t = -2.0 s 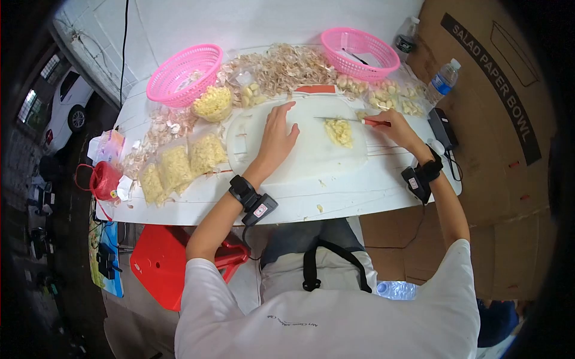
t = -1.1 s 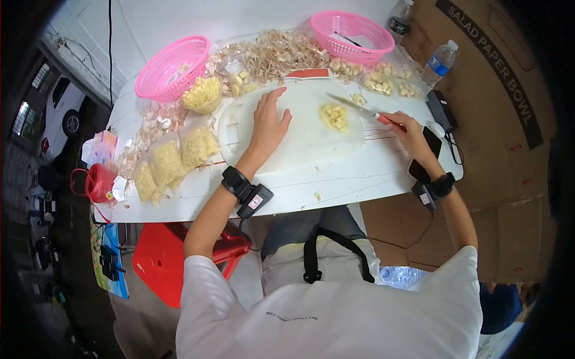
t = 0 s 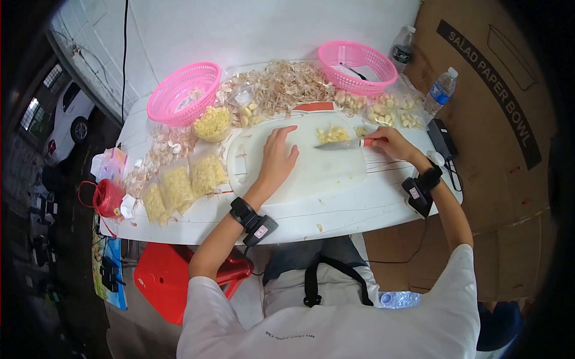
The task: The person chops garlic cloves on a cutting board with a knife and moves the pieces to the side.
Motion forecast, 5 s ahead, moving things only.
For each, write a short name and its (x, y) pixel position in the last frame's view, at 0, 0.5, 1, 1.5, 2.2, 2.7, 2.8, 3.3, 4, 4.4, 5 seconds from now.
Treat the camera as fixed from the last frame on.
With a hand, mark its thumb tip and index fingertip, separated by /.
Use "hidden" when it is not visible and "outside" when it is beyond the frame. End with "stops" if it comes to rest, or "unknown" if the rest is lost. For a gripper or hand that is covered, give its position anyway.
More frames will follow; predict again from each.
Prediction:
red-handled knife: (354, 144) (359, 140) (355, 127) (362, 120) (372, 126) (373, 128) (373, 128) (371, 132) (361, 146) stops
pile of sliced garlic: (333, 135) (335, 131) (331, 122) stops
left hand: (295, 148)/(294, 127) (294, 148)/(295, 128) (294, 147)/(293, 128) (285, 130)/(282, 117) (227, 94)/(233, 89) (243, 113)/(255, 108) (241, 111)/(250, 105) (248, 111)/(248, 103) (251, 107)/(254, 103) (249, 103)/(248, 101) (245, 101)/(245, 100)
right hand: (373, 146)/(365, 141) (377, 141)/(370, 137) (372, 130)/(366, 125) (376, 132)/(372, 126) (384, 146)/(379, 138) (385, 148)/(379, 139) (385, 148)/(379, 139) (384, 151)/(378, 142) (376, 162)/(372, 152) stops

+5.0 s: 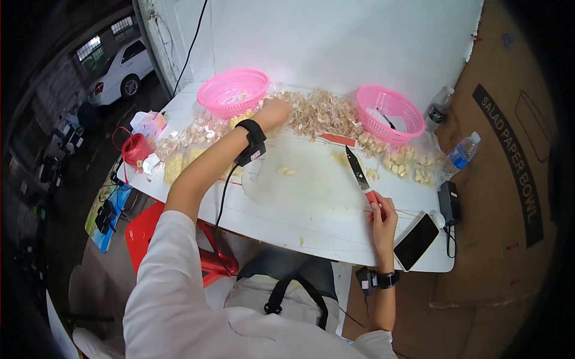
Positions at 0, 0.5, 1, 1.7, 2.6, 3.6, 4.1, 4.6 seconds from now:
red-handled knife: (363, 183) (363, 183) (363, 184) (366, 183) (367, 182) (333, 199) (330, 191) (327, 187)
peeled garlic clove: hidden hidden hidden (262, 89) (322, 183) stops
left hand: (280, 115)/(281, 114) (277, 113)/(275, 115) (269, 113)/(270, 111) (259, 93)/(253, 88) (317, 177)/(310, 174) (319, 180)/(319, 176) stops
right hand: (373, 203)/(372, 193) (372, 203)/(372, 193) (373, 204)/(373, 194) (374, 203)/(374, 193) (375, 204)/(378, 190) (341, 227)/(341, 202) (339, 222)/(337, 193) (335, 220)/(335, 188)

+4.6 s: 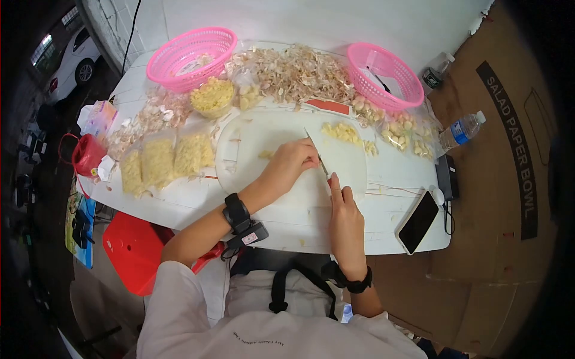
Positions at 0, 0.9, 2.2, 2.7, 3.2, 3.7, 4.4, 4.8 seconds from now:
red-handled knife: (326, 173) (331, 187) (331, 188) (329, 182) (329, 186) (325, 177) (327, 187) (323, 174)
right hand: (338, 211)/(336, 175) (344, 222)/(342, 191) (344, 225)/(343, 192) (342, 217)/(341, 186) (339, 219)/(340, 190) (335, 211)/(334, 180) (336, 219)/(337, 191) (333, 213)/(333, 177)

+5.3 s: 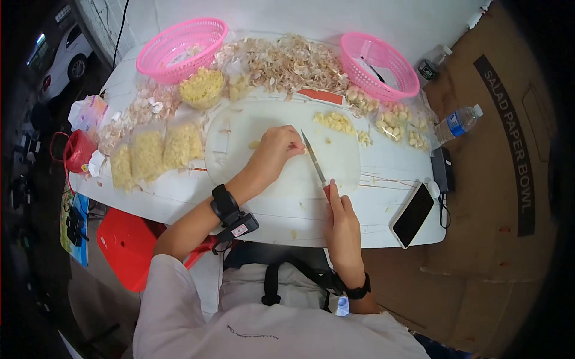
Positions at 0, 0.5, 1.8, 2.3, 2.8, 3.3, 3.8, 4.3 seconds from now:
red-handled knife: (321, 175) (322, 183) (313, 164) (315, 167) (318, 178) (319, 182) (316, 176) (314, 174)
right hand: (330, 209)/(332, 181) (330, 217)/(334, 188) (322, 201)/(324, 171) (323, 199)/(325, 173) (327, 212)/(330, 181) (324, 216)/(330, 188) (321, 210)/(326, 182) (320, 209)/(324, 182)

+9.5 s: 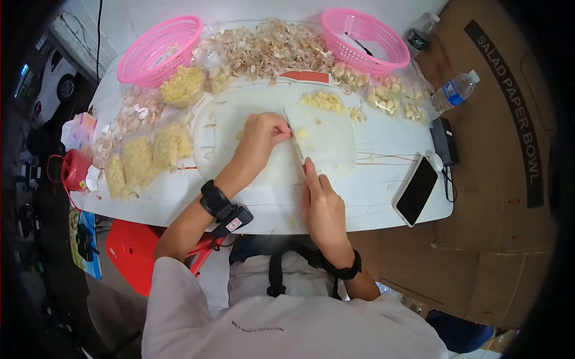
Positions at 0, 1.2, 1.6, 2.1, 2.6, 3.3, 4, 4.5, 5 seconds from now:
red-handled knife: (300, 154) (308, 170) (301, 151) (308, 157) (310, 171) (311, 178) (311, 169) (310, 175) (310, 174)
right hand: (307, 189)/(309, 158) (315, 203)/(319, 174) (307, 184)/(312, 158) (317, 189)/(321, 162) (318, 206)/(321, 176) (320, 213)/(323, 183) (319, 201)/(323, 173) (318, 210)/(322, 180) (319, 209)/(322, 179)

